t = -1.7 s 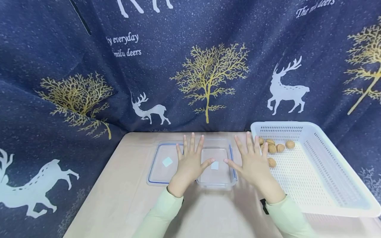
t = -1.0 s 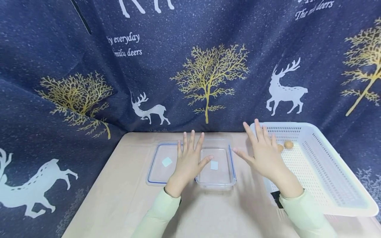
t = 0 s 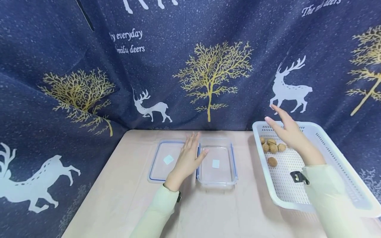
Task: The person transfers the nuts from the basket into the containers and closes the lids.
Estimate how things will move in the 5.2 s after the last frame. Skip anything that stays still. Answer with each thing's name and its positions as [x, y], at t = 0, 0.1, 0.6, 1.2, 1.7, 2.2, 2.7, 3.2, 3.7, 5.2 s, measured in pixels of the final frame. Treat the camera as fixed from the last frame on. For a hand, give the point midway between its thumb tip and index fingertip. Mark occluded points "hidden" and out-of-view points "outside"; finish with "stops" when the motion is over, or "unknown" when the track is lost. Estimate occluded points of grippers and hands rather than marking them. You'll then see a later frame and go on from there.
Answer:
brown walnut: [292, 144] [292, 144] [292, 144] [292, 144] [292, 144] [292, 144] [292, 144] [290, 143] [292, 141] [287, 121]
left hand: [203, 141] [202, 142] [198, 144] [197, 149] [199, 155] unknown
right hand: [271, 111] [274, 111] [286, 112] [298, 119] [298, 128] [298, 135] [294, 140] [290, 141] [293, 139] [290, 119]

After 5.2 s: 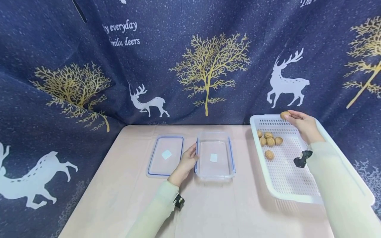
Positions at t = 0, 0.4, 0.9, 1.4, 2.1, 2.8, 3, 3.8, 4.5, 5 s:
brown walnut: [285, 115] [279, 113] [267, 111] [256, 111] [238, 114] [217, 123] [214, 127] [208, 146] [207, 154] [205, 158]
right hand: [287, 113] [281, 110] [268, 108] [258, 107] [240, 111] [219, 121] [215, 126] [208, 145] [207, 152] [205, 156]

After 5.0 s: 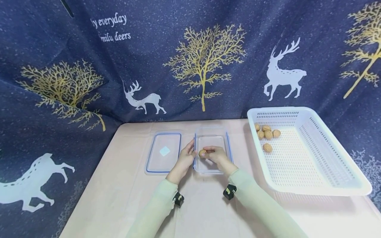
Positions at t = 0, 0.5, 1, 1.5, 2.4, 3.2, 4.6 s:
right hand: [202, 152] [202, 151] [203, 147] [202, 141] [218, 108] [253, 98] [278, 126]

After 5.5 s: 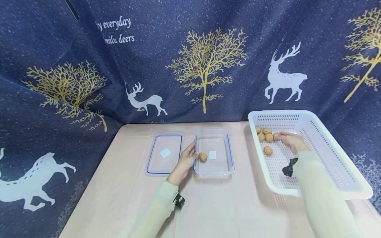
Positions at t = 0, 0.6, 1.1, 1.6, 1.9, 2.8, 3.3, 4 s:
brown walnut: [277, 137] [277, 137] [277, 136] [278, 132] [277, 129] [270, 116] [261, 110] [246, 109]
right hand: [278, 133] [278, 135] [276, 135] [276, 131] [276, 128] [270, 114] [262, 108] [248, 107]

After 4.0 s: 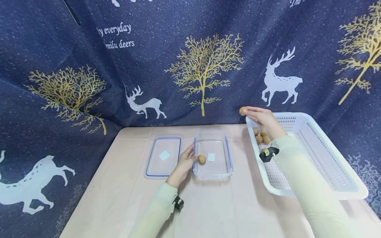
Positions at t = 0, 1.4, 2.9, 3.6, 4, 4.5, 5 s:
brown walnut: [243, 111] [210, 126] [203, 149] stops
right hand: [245, 109] [211, 125] [202, 147] [205, 146] [205, 142] [208, 131] [220, 118]

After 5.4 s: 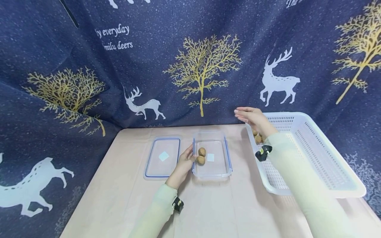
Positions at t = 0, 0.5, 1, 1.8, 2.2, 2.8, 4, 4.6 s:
right hand: [237, 111] [256, 112] [264, 118] [268, 126] [266, 130] [264, 137] [266, 137] [267, 131]

